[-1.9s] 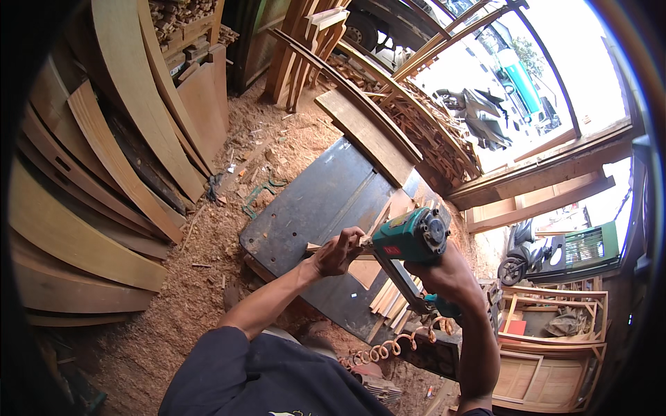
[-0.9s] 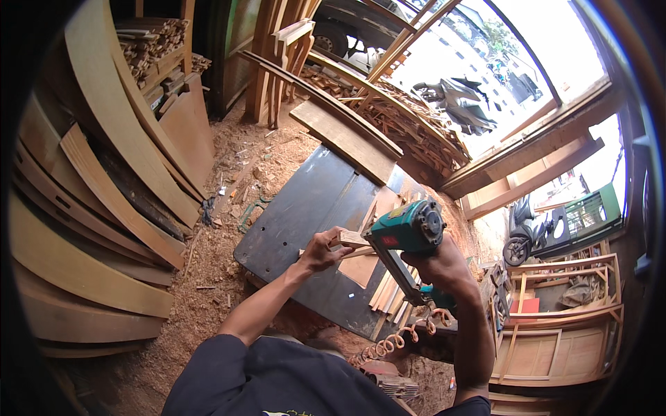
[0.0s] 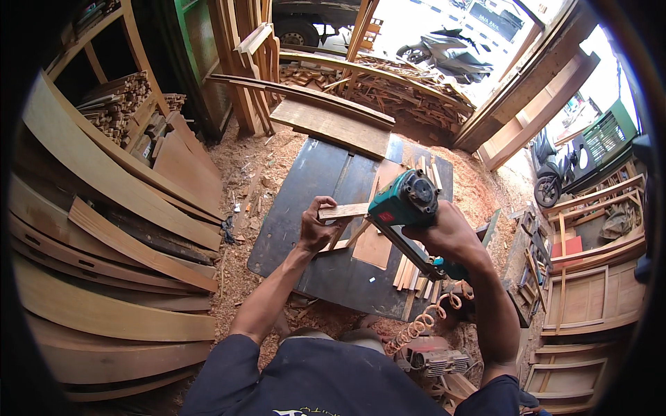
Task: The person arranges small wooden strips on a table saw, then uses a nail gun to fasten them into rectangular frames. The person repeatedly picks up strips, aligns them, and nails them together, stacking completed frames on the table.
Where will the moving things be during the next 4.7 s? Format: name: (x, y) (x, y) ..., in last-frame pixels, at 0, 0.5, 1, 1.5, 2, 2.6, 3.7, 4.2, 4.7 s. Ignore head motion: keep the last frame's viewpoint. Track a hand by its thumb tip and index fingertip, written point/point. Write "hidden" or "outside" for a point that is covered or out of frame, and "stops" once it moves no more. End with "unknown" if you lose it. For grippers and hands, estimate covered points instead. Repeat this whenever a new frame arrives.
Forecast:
teal pneumatic nail gun: (403, 210) (399, 207) (439, 231) (438, 233) (406, 258) (366, 275) (368, 281) stops
small rectangular wooden frame: (339, 226) (336, 226) (345, 220) (342, 225) (341, 228) (343, 241) (343, 247) (352, 244) (348, 244)
left hand: (349, 220)/(336, 204) (342, 220)/(333, 204) (339, 204)/(344, 192) (340, 209)/(351, 198) (336, 215)/(352, 200) (326, 242)/(322, 226) (316, 251)/(319, 247) (323, 244)/(327, 237) (333, 253)/(328, 240)
right hand: (410, 231)/(408, 219) (406, 227)/(403, 215) (442, 251)/(443, 244) (440, 254)/(442, 247) (407, 275)/(406, 263) (357, 290)/(373, 269) (371, 264)/(366, 246) (378, 261)/(380, 229) (336, 257)/(391, 236)

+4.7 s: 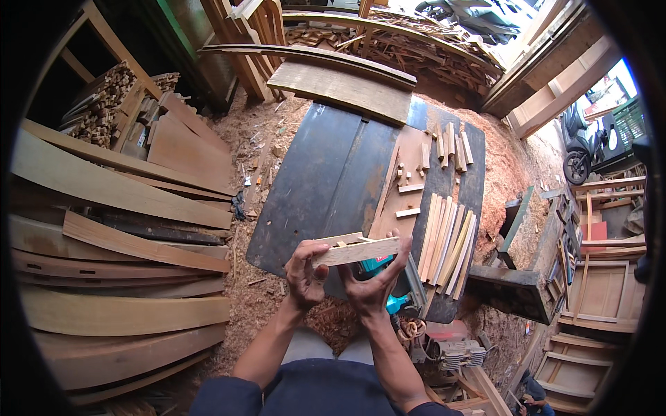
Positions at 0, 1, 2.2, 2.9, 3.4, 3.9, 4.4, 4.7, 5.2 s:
small rectangular wooden frame: (351, 250) (351, 221) (357, 300) (357, 305) (360, 305) (360, 306) (357, 305) (342, 314) (315, 315)
left hand: (328, 267)/(323, 246) (324, 190)/(330, 180) (353, 227)/(367, 231) (367, 228)/(371, 224) (365, 226)/(371, 225) (365, 227)/(371, 225) (359, 226)/(365, 223) (327, 236)/(335, 233) (271, 248)/(288, 242)
right hand: (338, 262)/(408, 238) (375, 223)/(390, 191) (383, 236)/(387, 226) (383, 243)/(391, 234) (382, 245)/(390, 235) (380, 247)/(389, 238) (391, 234)/(397, 224) (359, 237)/(366, 237) (295, 246)/(308, 247)

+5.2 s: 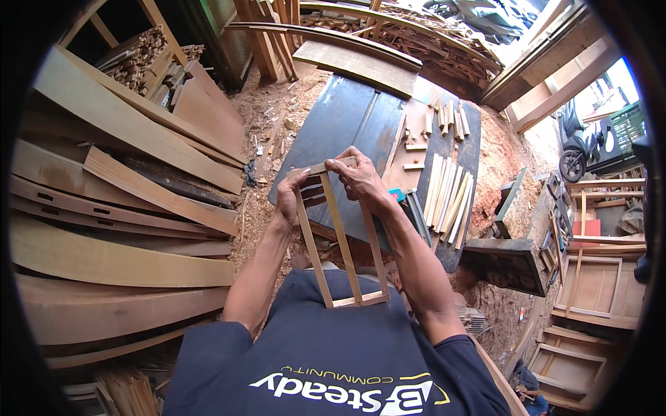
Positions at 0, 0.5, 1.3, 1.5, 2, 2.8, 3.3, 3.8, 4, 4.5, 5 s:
teal pneumatic nail gun: (400, 200) (400, 200) (400, 200) (400, 200) (400, 200) (402, 204) (412, 104) (390, 96) (390, 95) (392, 90) (388, 89)
small rectangular wooden frame: (339, 233) (347, 210) (354, 154) (353, 155) (354, 153) (356, 145) stops
left hand: (304, 170)/(317, 169) (317, 137)/(331, 140) (356, 146)/(352, 130) (360, 149)/(360, 130) (360, 143)/(365, 128) (347, 135)/(356, 109) stops
right hand: (330, 161)/(338, 167) (367, 122)/(356, 133) (377, 142)/(373, 135) (379, 140)/(376, 135) (377, 137)/(374, 131) (402, 219)/(412, 203) (423, 131)/(434, 135) (401, 124)/(414, 126) (399, 121)/(410, 126) (401, 116)/(415, 120) (399, 117)/(412, 120)

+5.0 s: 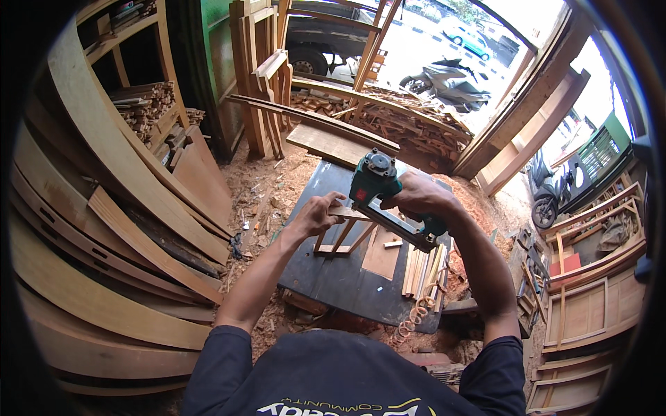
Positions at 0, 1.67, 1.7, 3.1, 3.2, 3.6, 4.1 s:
teal pneumatic nail gun: (380, 187) (352, 188) (352, 187) (416, 196) (415, 196) stops
left hand: (341, 220)/(343, 197) (338, 222)/(339, 201) (338, 222)/(339, 202) (361, 220)/(356, 209) stops
right hand: (386, 206)/(395, 207) (363, 207)/(370, 205) (363, 207)/(370, 205) (414, 216)/(421, 218) (412, 215)/(420, 216) stops

